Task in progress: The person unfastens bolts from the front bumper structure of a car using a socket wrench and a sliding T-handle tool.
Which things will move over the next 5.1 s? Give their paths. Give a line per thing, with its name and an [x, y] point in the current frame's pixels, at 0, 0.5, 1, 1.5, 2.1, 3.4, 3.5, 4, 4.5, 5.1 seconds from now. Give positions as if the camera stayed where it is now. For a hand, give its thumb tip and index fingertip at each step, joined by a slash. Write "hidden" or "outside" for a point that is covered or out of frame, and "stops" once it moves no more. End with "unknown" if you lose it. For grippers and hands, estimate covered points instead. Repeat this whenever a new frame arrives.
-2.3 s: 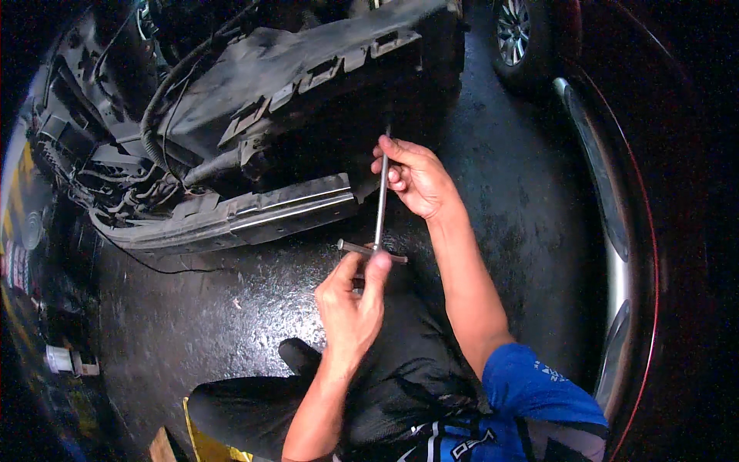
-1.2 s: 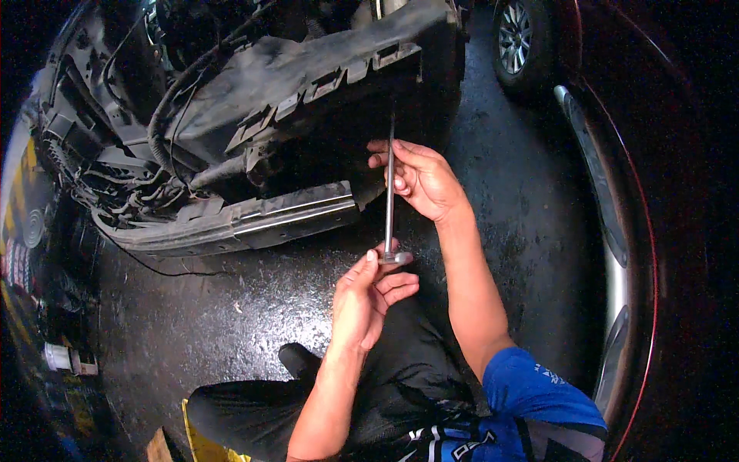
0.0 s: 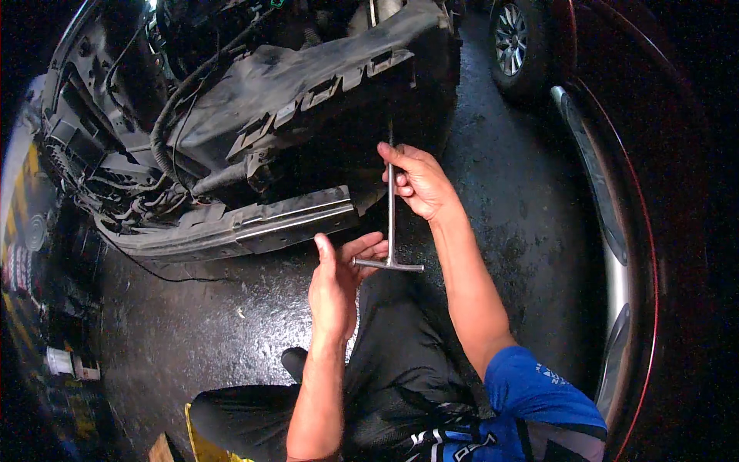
steel T-handle socket wrench: [391, 202] [398, 199] [397, 192] [386, 194] [362, 269] [220, 359] [216, 381] [197, 454] [219, 436] [204, 446]
small metal bolt: hidden hidden hidden hidden hidden [274, 377] [263, 396] hidden hidden hidden
left hand: [321, 235]/[375, 236] [404, 223]/[405, 226] [389, 209]/[412, 210] [393, 200]/[408, 208] [363, 319]/[375, 320] [266, 394]/[270, 385] [256, 407]/[258, 398] [226, 461]/[229, 459] [233, 439]/[231, 441] [211, 445]/[210, 443]
right hand: [384, 146]/[389, 160] [393, 121]/[382, 132] [399, 99]/[388, 96] [397, 101]/[386, 98] [393, 103]/[394, 95] [280, 382]/[275, 370] [274, 396]/[267, 388] [276, 183]/[275, 168] [297, 167]/[299, 153] [276, 193]/[279, 185]

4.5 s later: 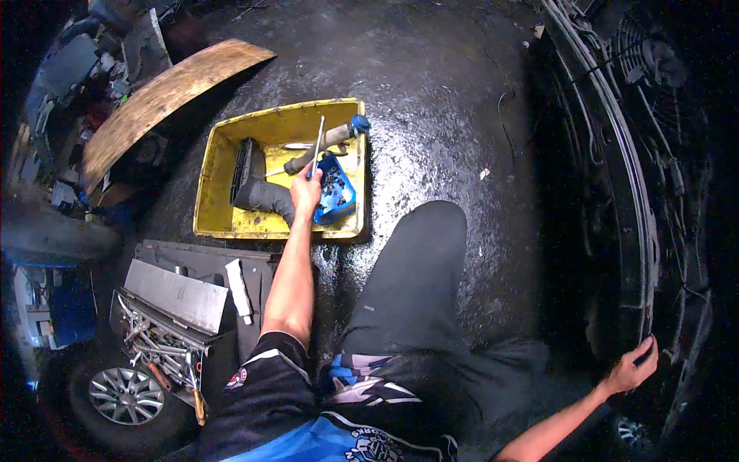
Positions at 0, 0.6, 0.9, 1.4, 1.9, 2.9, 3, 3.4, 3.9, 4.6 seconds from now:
steel T-handle socket wrench: [318, 148] [335, 162] [419, 168] [470, 170] [448, 181] [462, 189] [464, 191] [473, 197] [474, 197] [479, 196]
left hand: [320, 170]/[311, 163] [346, 178]/[342, 170] [413, 203]/[405, 194] [453, 202]/[435, 203] [435, 210]/[417, 210] [442, 213]/[423, 220] [445, 214]/[426, 222] [455, 221]/[436, 226] [454, 218]/[437, 224] [459, 219]/[444, 222]
right hand: [650, 339]/[655, 338] [644, 325]/[646, 323] [642, 375]/[646, 370] [642, 378]/[648, 366] [626, 365]/[625, 359] [644, 375]/[648, 374] [639, 388]/[641, 390] [652, 386]/[656, 376] [657, 395]/[656, 389] unknown

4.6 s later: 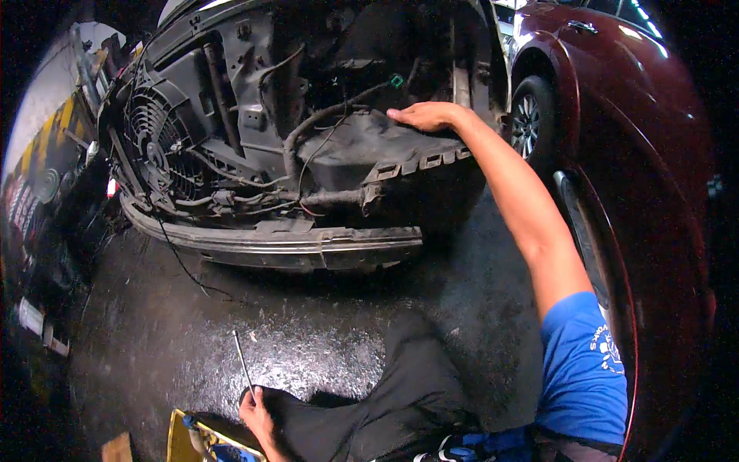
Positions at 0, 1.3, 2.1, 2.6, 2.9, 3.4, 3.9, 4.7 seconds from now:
steel T-handle socket wrench: [245, 366] [317, 430] outside outside [459, 432] [465, 438] [473, 436] outside
left hand: [257, 388]/[261, 396] [320, 453]/outside outside outside [494, 441]/[505, 448] [496, 445]/[511, 448] [505, 442]/[519, 453] outside
right hand: [387, 113]/[398, 119] [411, 132]/[410, 132] [420, 128]/[422, 122] [403, 133]/[412, 138] [404, 131]/[405, 134] [410, 131]/[404, 117] [460, 181]/[438, 171] [406, 410]/[404, 397]

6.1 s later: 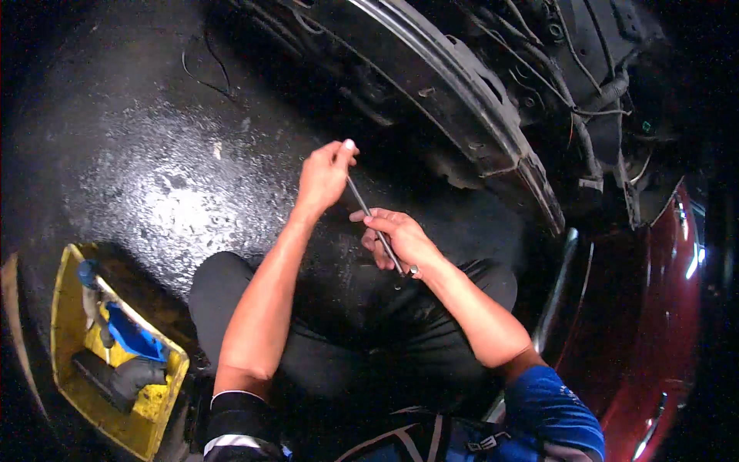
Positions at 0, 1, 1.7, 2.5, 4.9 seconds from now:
steel T-handle socket wrench: [368, 215] [406, 241] [425, 233] [344, 224] hidden
left hand: [351, 141]/[353, 153] [395, 73]/[378, 68] [388, 13]/[411, 19] [400, 302]/[366, 241] outside
right hand: [369, 216]/[356, 218] [405, 238]/[392, 234] [427, 239]/[407, 231] [370, 275]/[350, 218] [446, 39]/[451, 24]

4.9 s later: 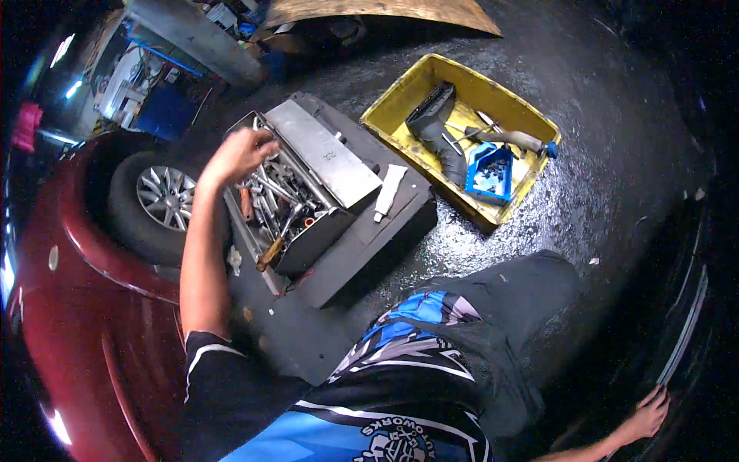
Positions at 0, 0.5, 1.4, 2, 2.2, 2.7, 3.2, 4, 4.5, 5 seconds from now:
yellow-handled ratchet with socket extension: [278, 240] [354, 280] [630, 384] [624, 404] [626, 400] [623, 390] [631, 378] [638, 376] [637, 393] [632, 386]
left hand: [275, 149]/[273, 143] [276, 200]/[268, 173] [590, 334]/[608, 304] [620, 411]/[634, 409] [624, 388]/[632, 411] [623, 405]/[634, 403] [644, 389]/[631, 403] [636, 410]/[638, 395] [639, 411]/[639, 397] [627, 401]/[637, 388]
right hand: [662, 388]/[668, 388] [656, 379]/[664, 382] outside outside stops

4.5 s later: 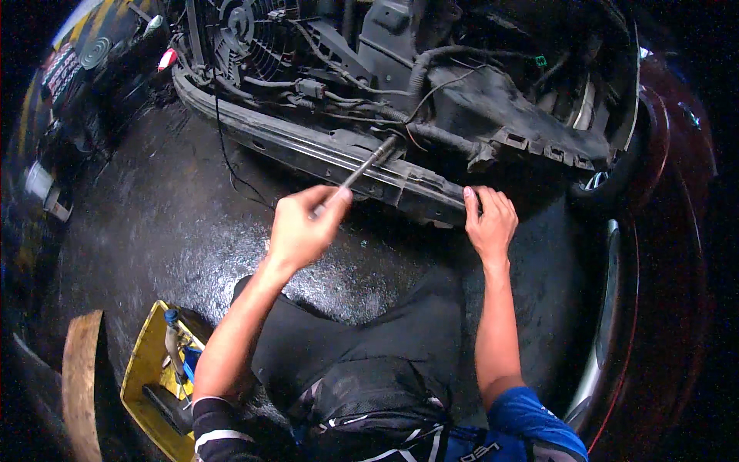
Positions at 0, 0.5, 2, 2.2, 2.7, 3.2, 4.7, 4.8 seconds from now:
yellow-handled ratchet with socket extension: [328, 202] [326, 210] [326, 206] [307, 208] [332, 196] [322, 217] [400, 291] [401, 293]
left hand: [340, 190]/[335, 190] [343, 209]/[327, 199] [340, 198]/[328, 193] [300, 177]/[335, 198] [335, 197]/[328, 194] [342, 210]/[331, 195] [399, 294]/[403, 271] [403, 292]/[408, 271]
right hand: [468, 190]/[475, 195] [470, 190]/[477, 194] [468, 190]/[475, 197] [463, 188]/[471, 195] [466, 191]/[474, 197] [465, 189]/[473, 194] [406, 278]/[373, 267] [425, 275]/[392, 268]

